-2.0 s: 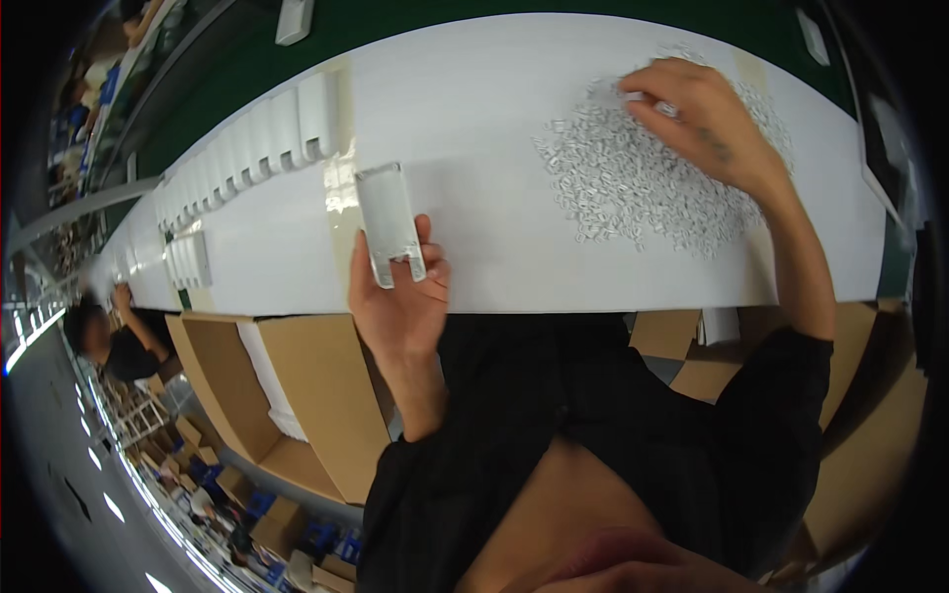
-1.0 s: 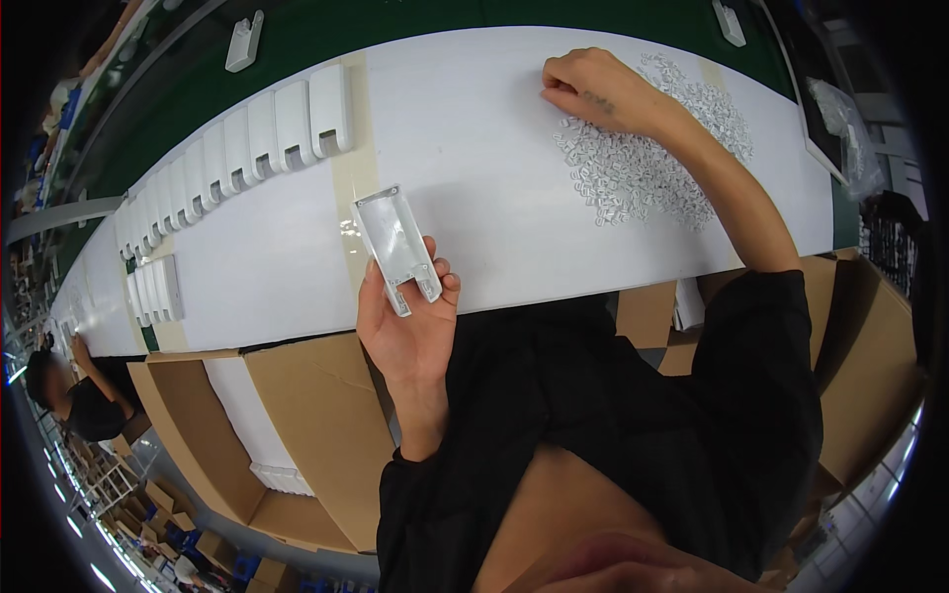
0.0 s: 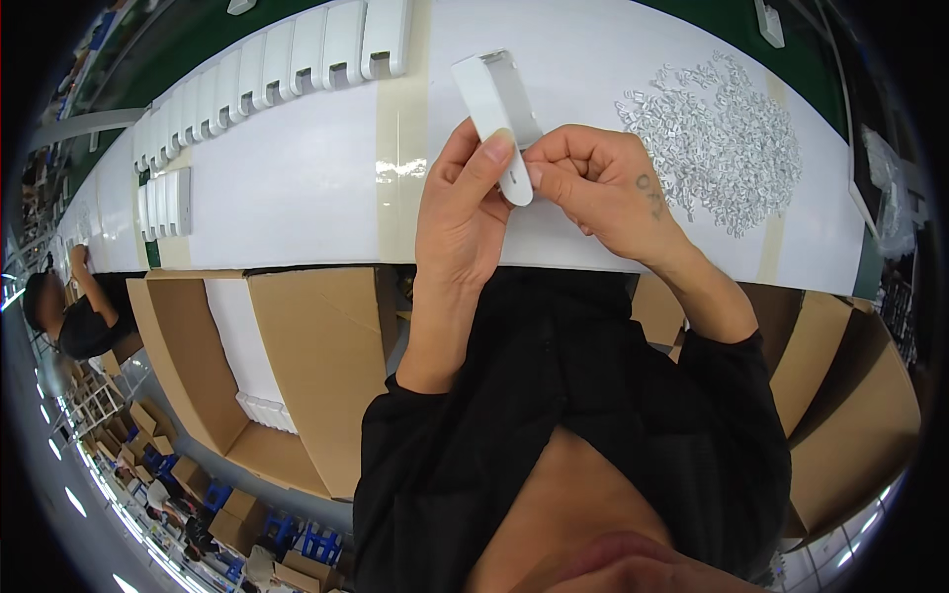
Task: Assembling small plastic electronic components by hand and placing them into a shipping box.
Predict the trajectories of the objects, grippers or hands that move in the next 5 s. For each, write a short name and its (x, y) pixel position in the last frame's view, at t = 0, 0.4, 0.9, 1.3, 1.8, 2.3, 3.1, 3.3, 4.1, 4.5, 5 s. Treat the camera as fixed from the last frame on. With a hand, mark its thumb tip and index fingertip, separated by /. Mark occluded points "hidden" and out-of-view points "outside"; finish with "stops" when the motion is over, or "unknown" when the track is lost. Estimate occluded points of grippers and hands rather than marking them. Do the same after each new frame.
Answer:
white plastic housing: (497, 122) (522, 130) (547, 151) (532, 137) (507, 210) (433, 193) (431, 192) (432, 193) (514, 175) (517, 169) (519, 156)
left hand: (496, 140)/(505, 113) (523, 152)/(527, 122) (539, 169)/(537, 137) (539, 160)/(530, 124) (484, 189)/(496, 151) (419, 211)/(418, 164) (423, 209)/(422, 168) (423, 208)/(424, 168) (516, 196)/(498, 143) (527, 194)/(504, 139) (530, 191)/(507, 136)
right hand: (534, 180)/(528, 186) (546, 186)/(542, 188) (553, 203)/(546, 204) (552, 200)/(548, 203) (565, 210)/(553, 203) (633, 111)/(631, 101) (605, 95)/(601, 89) (596, 99)/(597, 97) (529, 154)/(520, 163) (536, 146)/(523, 149) (549, 143)/(536, 147)

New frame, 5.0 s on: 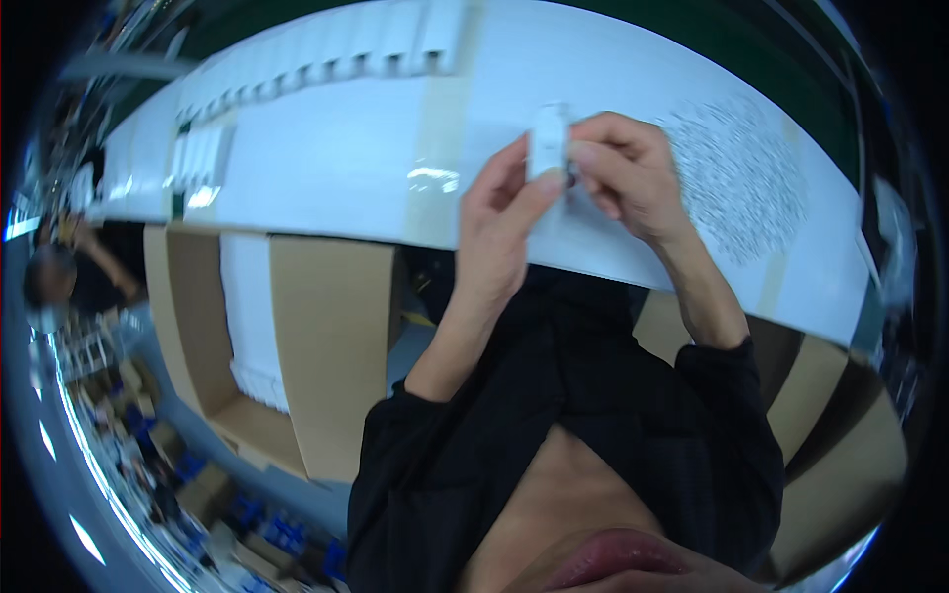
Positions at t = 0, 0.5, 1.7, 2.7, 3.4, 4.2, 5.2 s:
white plastic housing: (550, 156) (640, 163) hidden (796, 68) stops
white plastic housing: (216, 154) (231, 128) (373, 167) (517, 239) (528, 189) (521, 134) (532, 204)
white plastic housing: (200, 156) (211, 128) (422, 134) stops
white plastic housing: (188, 159) (200, 130) (383, 139) stops
white plastic housing: (178, 162) hidden (289, 168) (349, 148) stops
left hand: (555, 188)/(542, 139) (223, 115)/(192, 126) (299, 171)/(287, 149) (521, 258)/(502, 200) (508, 208)/(494, 166) (528, 142)/(534, 115) (511, 185)/(527, 159)
right hand: (577, 147)/(566, 149) (673, 133)/(668, 146) (807, 78)/(814, 81) (605, 130)/(607, 125) (627, 135)/(630, 133) (552, 180)/(550, 188) (611, 207)/(602, 194)

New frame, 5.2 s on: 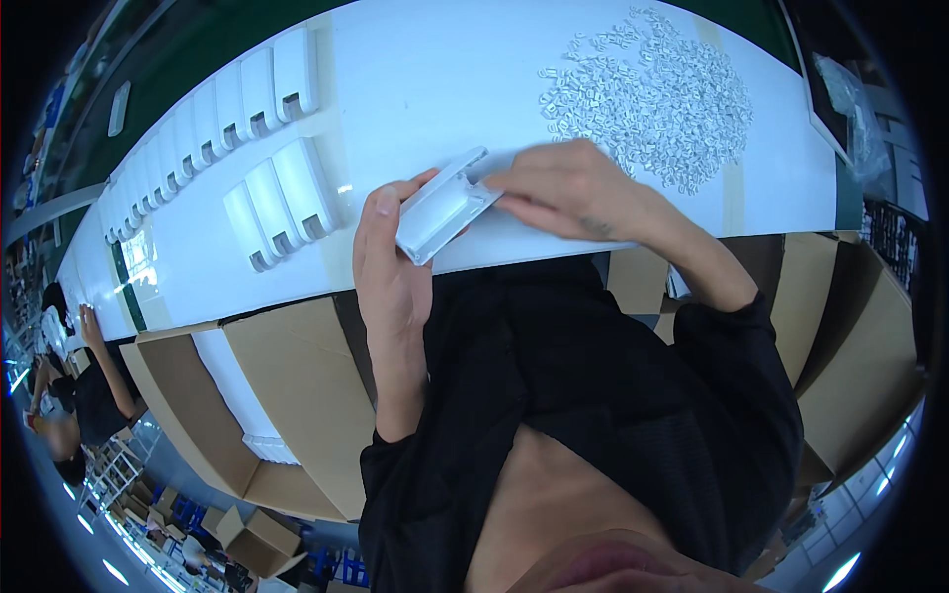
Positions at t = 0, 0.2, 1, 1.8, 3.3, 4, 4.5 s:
white plastic housing: (445, 206) (423, 207) (432, 151) (465, 147) (771, 28) (763, 11) (763, 11)
white plastic housing: (304, 188) (304, 188) (304, 188) (304, 188) (304, 188) (396, 166) (512, 119)
left hand: (400, 209)/(413, 170) (387, 231)/(398, 190) (407, 167)/(448, 132) (465, 171)/(470, 126) (361, 195)/(300, 169) (412, 192)/(361, 174) (466, 163)/(472, 126)
right hand: (519, 186)/(503, 178) (563, 90)/(549, 81) (518, 84)/(518, 82) (509, 127)/(504, 129) (759, 7)/(758, 12) (611, 33)/(604, 28) (524, 117)/(526, 110)

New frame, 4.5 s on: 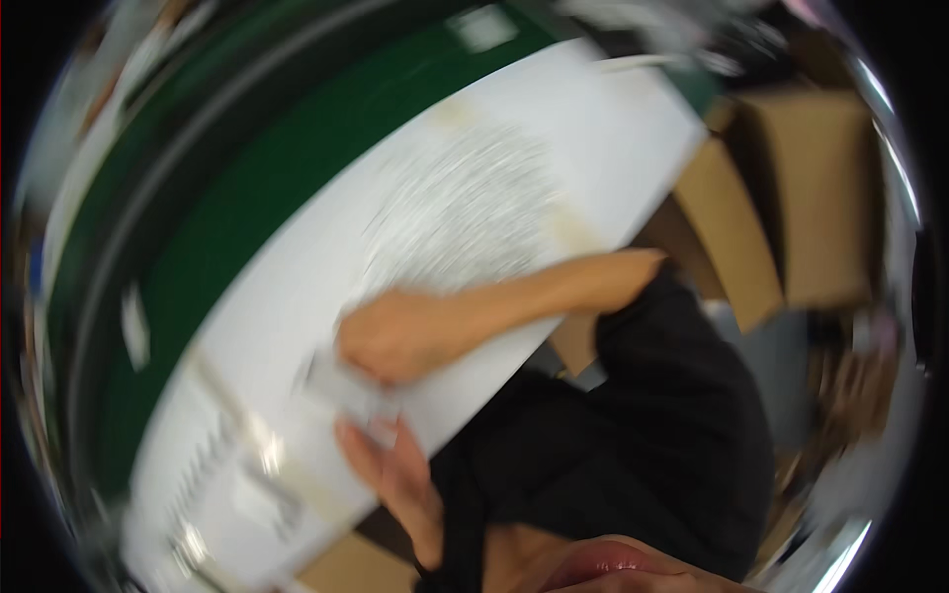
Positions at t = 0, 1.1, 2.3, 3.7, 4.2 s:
white plastic housing: (350, 391) (338, 422) (362, 448) (333, 482) (331, 494)
left hand: (353, 426)/(340, 391) (342, 403)/(342, 361) (359, 442)/(339, 401) (363, 446)/(337, 422) (376, 443)/(348, 418)
right hand: (365, 363)/(364, 354) (390, 411)/(390, 415) (420, 412)/(407, 409) (343, 422)/(345, 423) (356, 425)/(351, 427)

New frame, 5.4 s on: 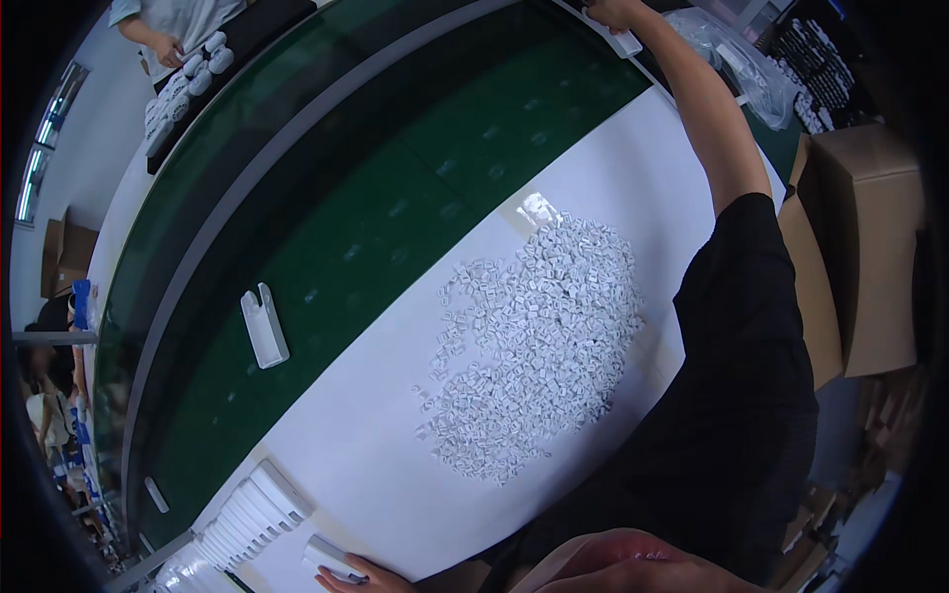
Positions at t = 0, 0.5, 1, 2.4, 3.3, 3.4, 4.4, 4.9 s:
white plastic housing: (621, 39) (588, 32) hidden (522, 371) stops
white plastic housing: (334, 556) (334, 556) (325, 564) (375, 541) (379, 485) (352, 500) (406, 521) (396, 536)
left hand: (350, 558)/(314, 568) (348, 559)/(319, 568) (344, 555)/(313, 565) (386, 558)/(362, 534) (393, 521)/(387, 503) (369, 525)/(364, 502) (385, 550)/(384, 520) (378, 554)/(385, 525)
right hand: (593, 20)/(600, 25) (594, 10)/(597, 6) (472, 128)/(470, 128) (419, 383)/(426, 375) (424, 538)/(418, 535) (409, 550)/(408, 550) (462, 463)/(444, 459) (422, 425)/(417, 424)

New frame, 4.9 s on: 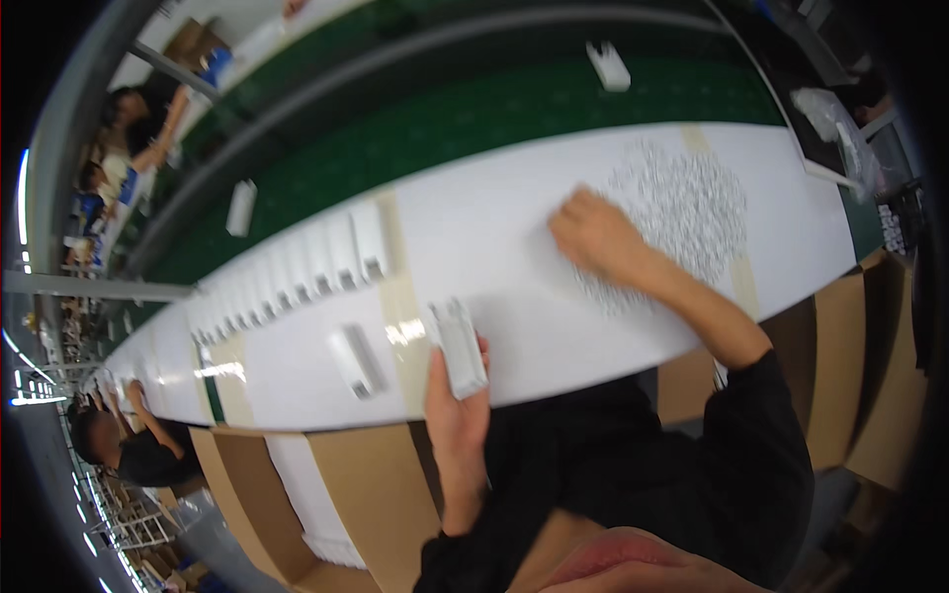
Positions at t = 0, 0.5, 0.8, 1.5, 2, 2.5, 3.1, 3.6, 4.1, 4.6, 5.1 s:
white plastic housing: (458, 348) (501, 316) (500, 324) (505, 331) (446, 305) (397, 229) stops
white plastic housing: (356, 362) (356, 362) (356, 362) (356, 362) (356, 362) (346, 361) (380, 355) (426, 332) (455, 305) (466, 290) (493, 298)
left hand: (432, 354)/(455, 329) (491, 326)/(497, 291) (495, 335)/(496, 297) (504, 343)/(503, 304) (451, 327)/(420, 300) (375, 370)/(336, 365) (402, 362)/(361, 356) (433, 346)/(414, 325) (447, 320)/(450, 291) (466, 304)/(468, 275) (499, 326)/(487, 283)
right hand: (562, 238)/(561, 232) (533, 301)/(522, 294) (527, 301)/(521, 298) (515, 314)/(509, 318) (453, 282)/(459, 290) (388, 180)/(412, 187) (566, 209)/(571, 205) (564, 212)/(568, 210) (564, 211)/(573, 211) (500, 320)/(500, 325) (520, 346)/(521, 351)

